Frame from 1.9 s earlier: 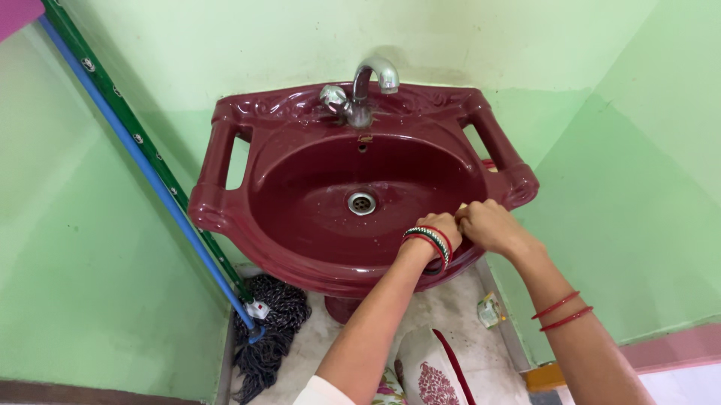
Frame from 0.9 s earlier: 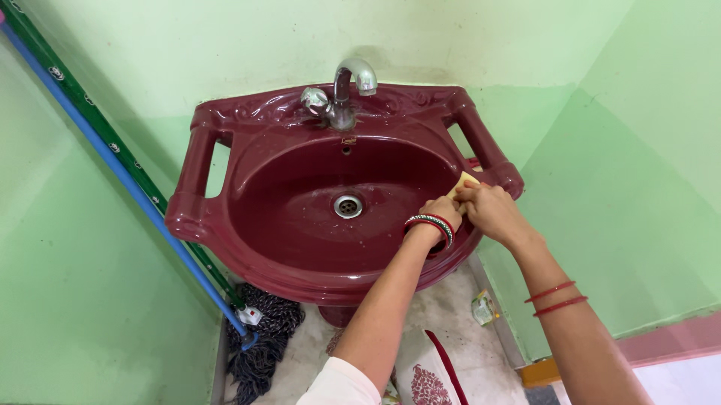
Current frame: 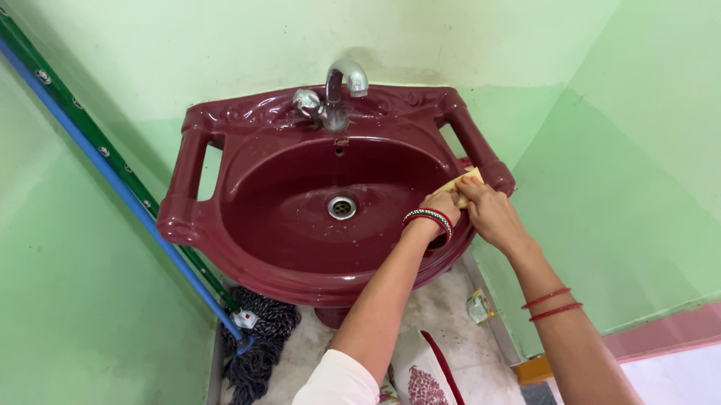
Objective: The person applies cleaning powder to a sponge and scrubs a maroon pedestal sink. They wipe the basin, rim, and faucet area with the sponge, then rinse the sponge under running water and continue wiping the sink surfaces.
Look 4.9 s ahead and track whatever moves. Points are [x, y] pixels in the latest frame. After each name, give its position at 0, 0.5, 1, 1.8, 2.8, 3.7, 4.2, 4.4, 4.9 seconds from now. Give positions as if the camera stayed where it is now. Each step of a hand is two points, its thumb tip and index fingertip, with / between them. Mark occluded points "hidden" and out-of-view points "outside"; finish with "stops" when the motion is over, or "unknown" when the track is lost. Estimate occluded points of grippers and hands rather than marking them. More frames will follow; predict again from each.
left hand: [451, 207]/[461, 199] [454, 205]/[455, 200] [456, 200]/[458, 192] [456, 207]/[457, 203] [454, 203]/[453, 201] [458, 209]/[458, 201] [462, 196]/[458, 201] stops

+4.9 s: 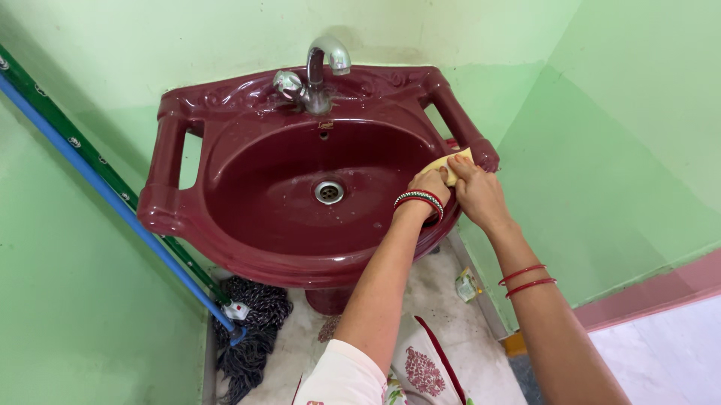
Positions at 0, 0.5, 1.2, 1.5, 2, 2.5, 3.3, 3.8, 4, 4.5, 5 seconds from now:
yellow sponge: [448, 168] [451, 168] [445, 160] [442, 161] [445, 166] [434, 159] [436, 164] [428, 153] [429, 152] [432, 156] [433, 158]
left hand: [444, 173]/[442, 181] [443, 179]/[444, 176] [439, 176]/[442, 165] [437, 171]/[439, 168] [435, 181]/[440, 181] [427, 183]/[436, 165] [430, 185]/[435, 185] [431, 187]/[430, 148] [438, 181]/[432, 146] [432, 186]/[438, 151] [434, 186]/[439, 153]
right hand: [464, 180]/[451, 158] [465, 177]/[452, 160] [462, 173]/[448, 153] [457, 173]/[446, 154] [455, 174]/[441, 165] [449, 168]/[436, 160] [443, 172]/[434, 169] [447, 166]/[442, 146] [446, 167]/[442, 144] [442, 165]/[445, 163] [441, 166]/[444, 159]

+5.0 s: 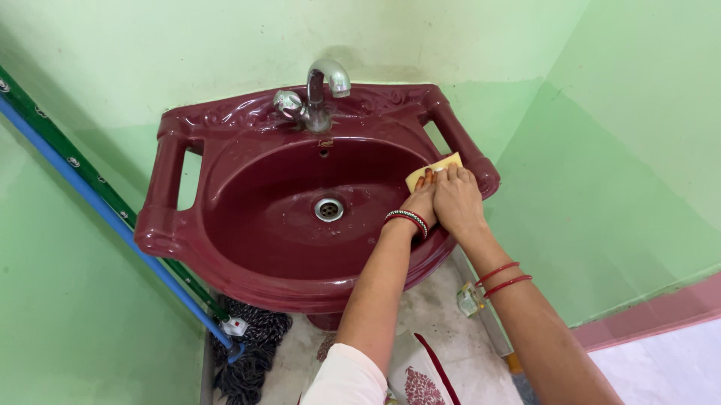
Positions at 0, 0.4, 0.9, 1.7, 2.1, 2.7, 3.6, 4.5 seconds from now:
yellow sponge: [434, 173] [430, 171] [444, 174] [450, 173] [455, 168] [462, 163] [449, 168] [434, 164]
left hand: [435, 201]/[440, 168] [429, 203]/[435, 168] [436, 198]/[453, 169] [426, 199]/[455, 176] [441, 196]/[459, 173] [430, 197]/[453, 170] [426, 191]/[445, 175] [426, 203]/[431, 174]
right hand: [441, 182]/[444, 175] [441, 187]/[443, 165] [446, 189]/[461, 171] [453, 189]/[466, 182] [456, 191]/[478, 169] [471, 188]/[473, 159] [464, 190]/[463, 167] [444, 177]/[439, 166]

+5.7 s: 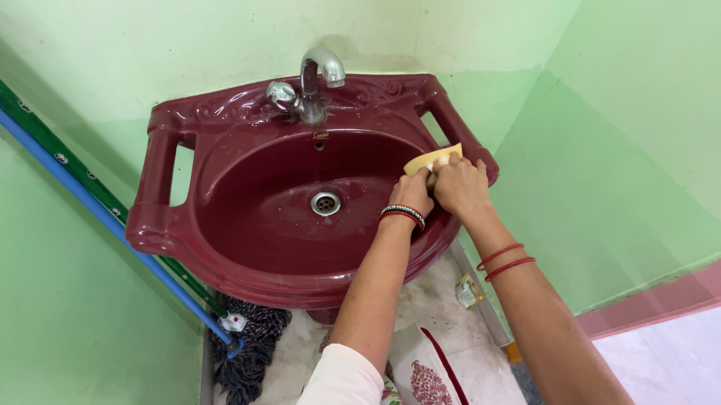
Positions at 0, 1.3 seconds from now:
right hand: [441, 177]/[439, 171] [427, 167]/[434, 157]

